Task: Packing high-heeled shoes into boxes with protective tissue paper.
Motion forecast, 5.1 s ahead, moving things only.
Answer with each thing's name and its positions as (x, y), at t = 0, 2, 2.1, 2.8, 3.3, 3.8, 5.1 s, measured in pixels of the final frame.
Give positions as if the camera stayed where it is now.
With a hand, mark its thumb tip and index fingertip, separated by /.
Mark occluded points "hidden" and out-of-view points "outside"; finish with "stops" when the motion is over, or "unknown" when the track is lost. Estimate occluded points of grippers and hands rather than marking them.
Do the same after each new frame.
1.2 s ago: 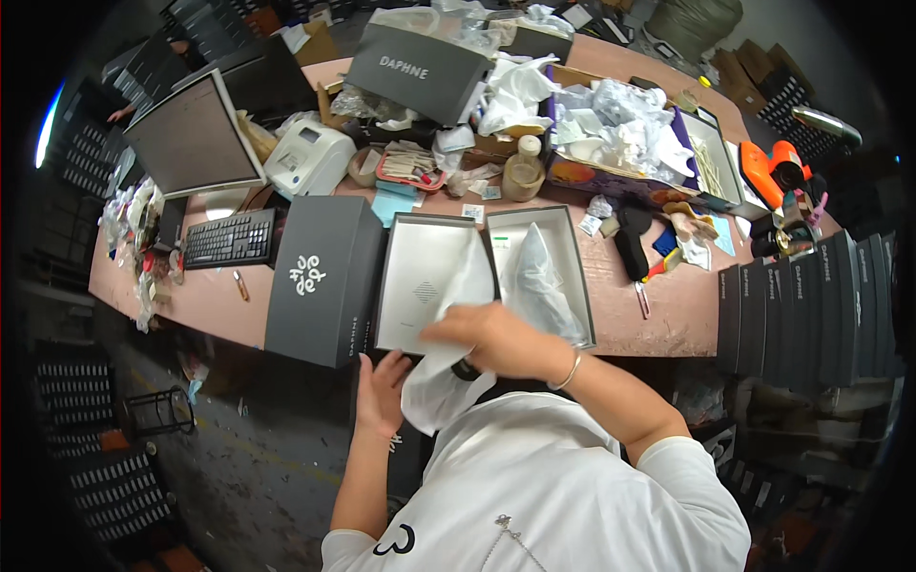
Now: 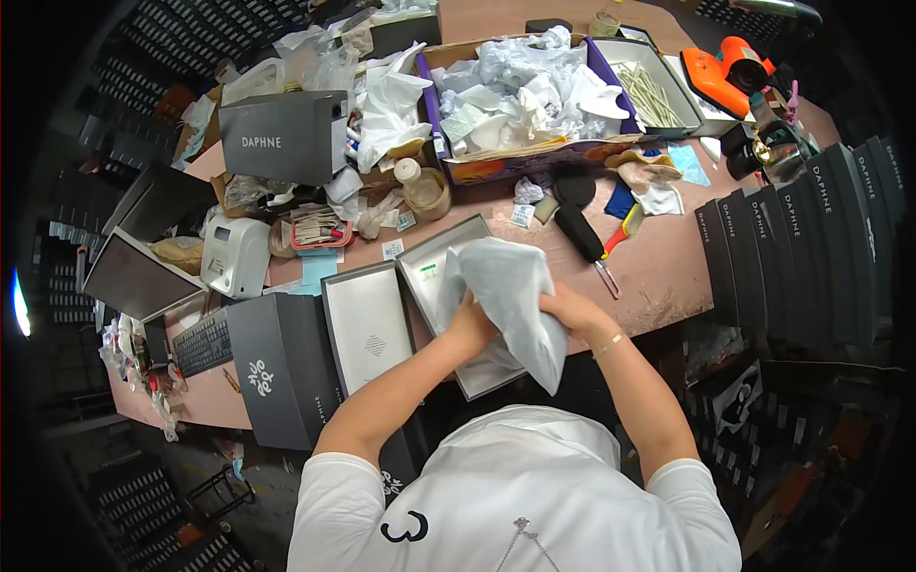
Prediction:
gray shoebox base: (461, 303) (468, 327) (437, 368) hidden hidden hidden hidden
gray shoebox lid with white logo: (369, 332) (478, 353) (455, 385) hidden hidden hidden hidden
gray shoebox lid with white logo: (266, 372) (266, 372) (266, 372) (266, 372) (266, 372) (266, 372) (273, 350)
left hand: (493, 325)/(503, 304) (463, 435)/(411, 377) (498, 486)/(423, 433) unknown
right hand: (525, 301)/(514, 292) (561, 347)/(550, 311) (554, 341)/(530, 301) outside/(431, 567) (467, 559)/(440, 556) (473, 545)/(449, 546) (495, 443)/(478, 425)

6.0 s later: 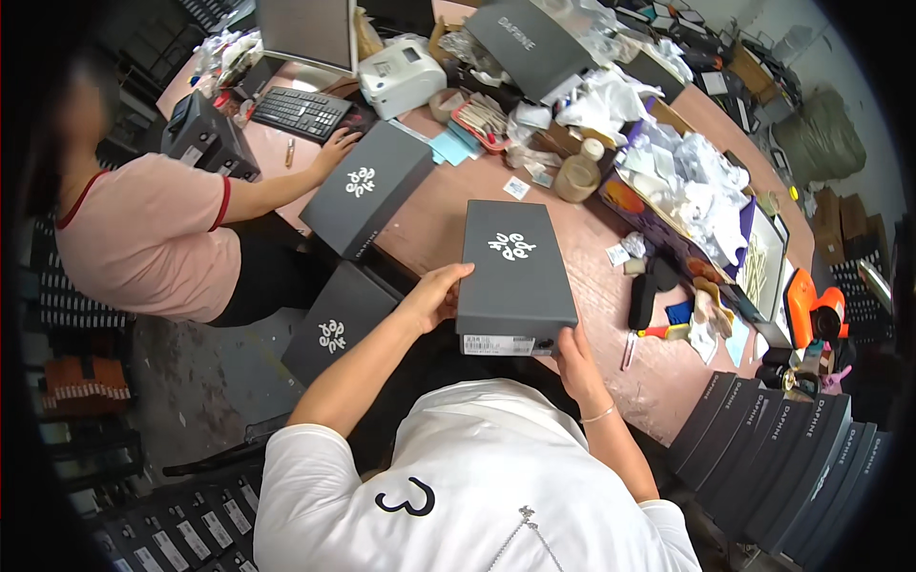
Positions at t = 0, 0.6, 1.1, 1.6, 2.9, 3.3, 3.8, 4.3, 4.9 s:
gray shoebox base: (515, 297) (547, 286) stops
gray shoebox lid with white logo: (514, 260) (521, 271) (445, 234) stops
beige high-heeled shoe: hidden hidden (549, 271) (556, 305) (502, 306) (473, 260) (445, 199) stops
beige high-heeled shoe: hidden hidden (527, 332) (527, 332) hidden (529, 295) (506, 272) (489, 285) (501, 299)
crumpled paper stuffing wad: hidden hidden (549, 290) (565, 302) (521, 277) (494, 232) hidden hidden hidden
crumpled paper stuffing wad: hidden hidden hidden hidden hidden (584, 258) (584, 258) (558, 280) (538, 284)
white shoe toe insert: hidden hidden hidden hidden hidden hidden hidden (489, 295) (510, 298)
left hand: (468, 265)/(475, 279) (483, 247)/(479, 221) (486, 295)/(508, 268) (557, 218)/(562, 219) (500, 312)/(507, 281) (468, 260)/(476, 242) (495, 259)/(519, 283) (482, 242)/(513, 276) (504, 262)/(523, 293)
right hand: (563, 327)/(563, 299) (533, 308)/(559, 296) (563, 297)/(574, 275) (584, 291)/(575, 280) (518, 292)/(539, 262) (512, 303)/(563, 260) (489, 320)/(493, 308) (541, 307)/(544, 297) (499, 324)/(513, 311)

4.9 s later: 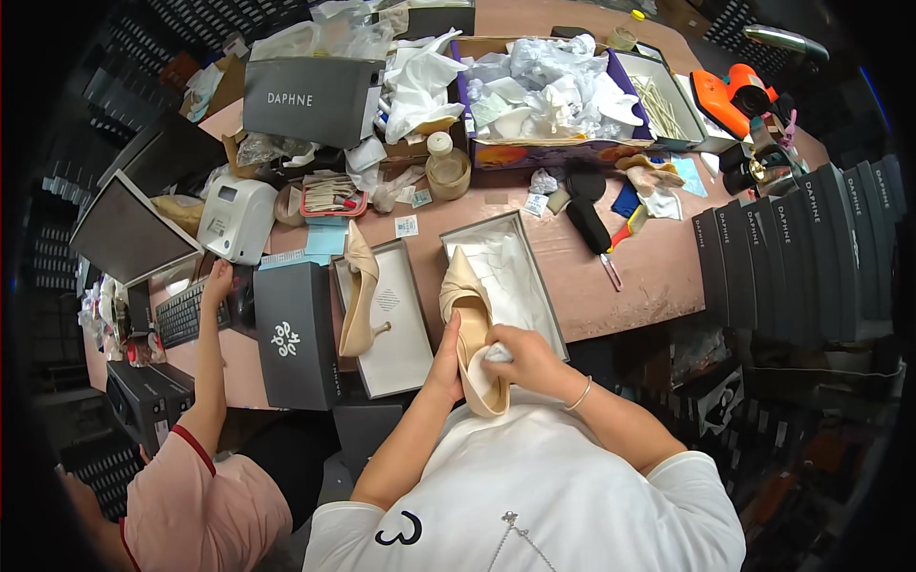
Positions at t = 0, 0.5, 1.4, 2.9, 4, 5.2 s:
beige high-heeled shoe: (359, 292) (359, 292) (359, 292) (359, 292) (424, 307) (379, 298)
beige high-heeled shoe: (474, 332) (482, 335) (465, 344) (496, 337) (521, 303) (587, 275)
crumpled paper stuffing wad: (495, 355) (563, 259) (495, 333) (475, 305) hidden hidden
white shoe toe insert: (482, 380) (573, 179) stops
left hand: (450, 311)/(487, 315) (457, 317)/(496, 324) (443, 336)/(487, 333) (489, 332)/(522, 337) (413, 332)/(427, 321) (481, 324)/(472, 301)
right hand: (491, 365)/(492, 344) (562, 252)/(566, 236) (494, 334)/(495, 299) (487, 303)/(492, 260) (530, 321)/(514, 321) (502, 276)/(496, 258)

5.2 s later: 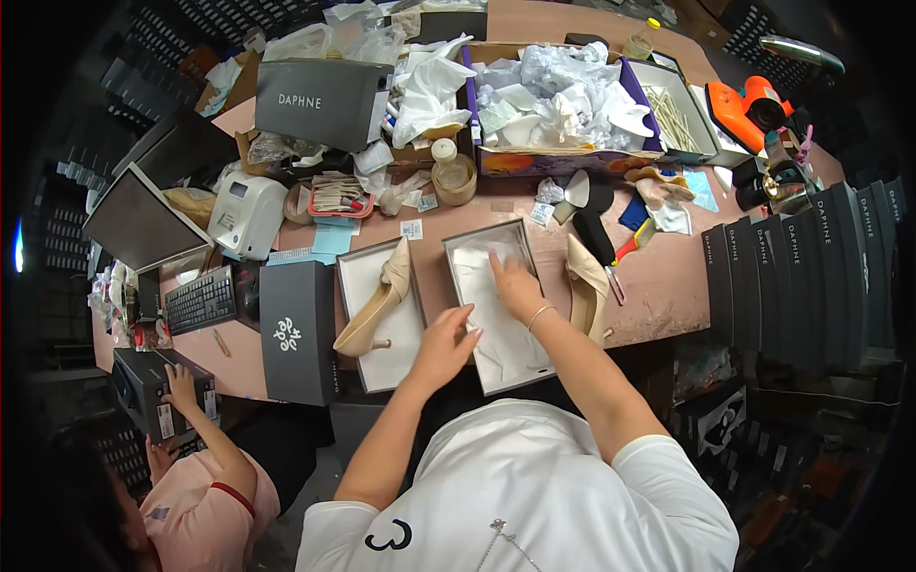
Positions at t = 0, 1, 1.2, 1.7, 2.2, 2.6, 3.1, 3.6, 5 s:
beige high-heeled shoe: (585, 289) (585, 289) (585, 289) (585, 289) (588, 294) (548, 316) (553, 301) (549, 315) (434, 364)
white tissue sleeve: (490, 293) (396, 270) (420, 254) hidden hidden hidden hidden hidden hidden
white tissue sleeve: hidden (512, 299) (562, 265) (491, 299) (495, 292) stops
stained cleaning cloth: (660, 192) (660, 192) (660, 192) (660, 192) (660, 192) (660, 192) (657, 192) (654, 204) (459, 158)
left hand: (478, 332)/(471, 308) (352, 307)/(355, 288) (385, 293)/(384, 273) (496, 370)/(502, 369) (521, 323)/(518, 313) (478, 272)/(560, 283) (518, 251)/(566, 283) (524, 274)/(568, 302) (424, 317)/(471, 328)
right hand: (503, 284)/(498, 266) (536, 304)/(530, 300) (590, 267)/(577, 254) (488, 356)/(486, 349) (599, 310)/(612, 288) (538, 325)/(510, 336) (655, 219)/(653, 213) (660, 202)/(659, 193) (468, 175)/(449, 138)

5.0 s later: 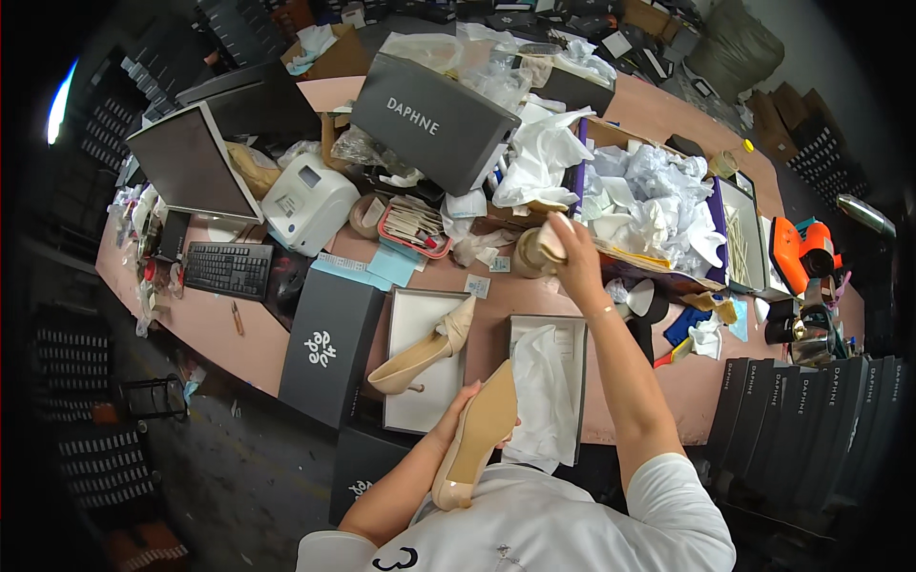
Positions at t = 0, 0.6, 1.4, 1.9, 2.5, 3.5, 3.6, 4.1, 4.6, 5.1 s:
beige high-heeled shoe: (479, 433) (472, 447) (531, 465) (534, 474) (545, 489) (562, 509) (565, 495) (571, 487) (586, 485) (608, 470)
stained cleaning cloth: (554, 236) (608, 244) (505, 465) (506, 459) (548, 436) (515, 442) (487, 470) (520, 488) (526, 488) (511, 457)
clear plastic bottle with white cap: (541, 247) (564, 251) (537, 242) stops
left hand: (476, 381)/(514, 402) (463, 384)/(504, 390) (517, 392)/(544, 401) (504, 395)/(531, 404) (503, 406)/(533, 417) (515, 412)/(547, 412) (512, 407)/(544, 408) (508, 403)/(541, 414) (512, 399)/(547, 411) (527, 394)/(554, 404)
right hand: (556, 255)/(554, 215) (598, 253)/(617, 230) (506, 466)/(510, 466) (507, 457)/(512, 458) (535, 455)/(543, 456) (553, 393)/(563, 389) (552, 394)/(563, 389) (526, 481)/(535, 484) (536, 475)/(543, 476) (537, 425)/(546, 420)

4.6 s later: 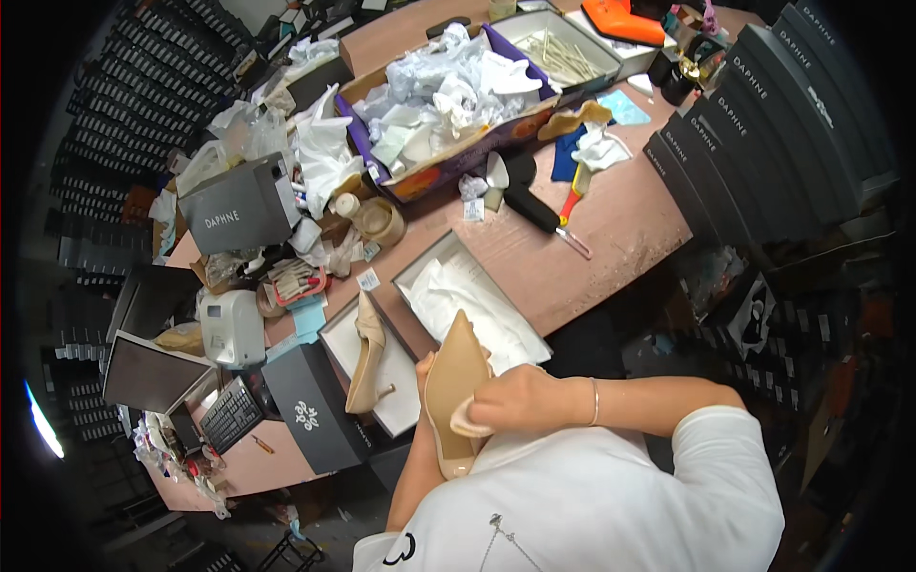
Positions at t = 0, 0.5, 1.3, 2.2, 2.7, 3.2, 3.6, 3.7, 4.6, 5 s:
beige high-heeled shoe: (366, 355) (366, 355) (420, 367) (468, 406) (460, 404) (459, 398) (443, 384) (435, 389) (378, 343) (399, 356)
beige high-heeled shoe: (457, 393) (458, 366) (412, 316) stops
stained cleaning cloth: (468, 419) (442, 400) (473, 246) (437, 328) (443, 351) (457, 351) (449, 251) (437, 248) (367, 207) (427, 156)
clear plastic bottle with white cap: (364, 216) (364, 216) (364, 216) (364, 216) (364, 216) (364, 216) (364, 216) (364, 216) (365, 222) (388, 196)
left hand: (428, 349)/(474, 334) (436, 335)/(476, 324) (428, 405)/(438, 377) (426, 362)/(474, 349) (421, 357)/(466, 346) (414, 354)/(466, 341) (406, 348)/(450, 329) (396, 350)/(436, 329) (340, 322)/(377, 287) (358, 327)/(392, 297)
right hand: (487, 399)/(490, 396) (456, 355)/(460, 346) (458, 255)/(458, 255) (458, 363)/(455, 358) (461, 370)/(454, 368) (487, 409)/(487, 406) (442, 238)/(438, 253) (435, 228)/(429, 244) (383, 210)/(354, 187) (428, 172)/(429, 147)

